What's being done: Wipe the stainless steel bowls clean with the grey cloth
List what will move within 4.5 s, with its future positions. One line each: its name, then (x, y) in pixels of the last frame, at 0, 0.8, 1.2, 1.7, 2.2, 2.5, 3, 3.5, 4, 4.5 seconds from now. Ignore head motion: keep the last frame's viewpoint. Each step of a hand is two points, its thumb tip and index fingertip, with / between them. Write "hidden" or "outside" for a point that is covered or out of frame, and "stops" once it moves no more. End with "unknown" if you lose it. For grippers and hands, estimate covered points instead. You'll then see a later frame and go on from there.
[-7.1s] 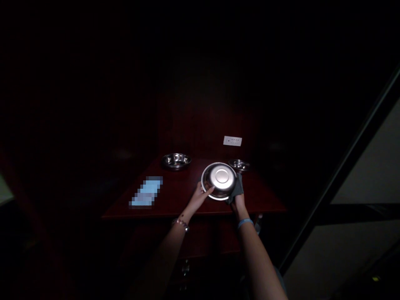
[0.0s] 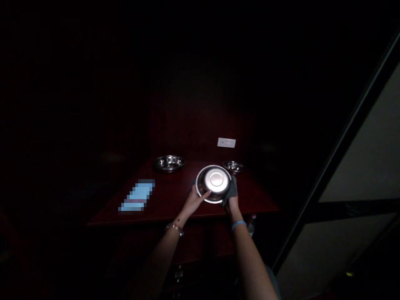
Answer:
left hand: (210, 193)/(203, 187) (209, 192)/(201, 187) (208, 192)/(202, 187) (209, 192)/(202, 187) (208, 191)/(202, 186) (208, 190)/(203, 186) (205, 186)/(203, 188) (209, 191)/(203, 187) stops

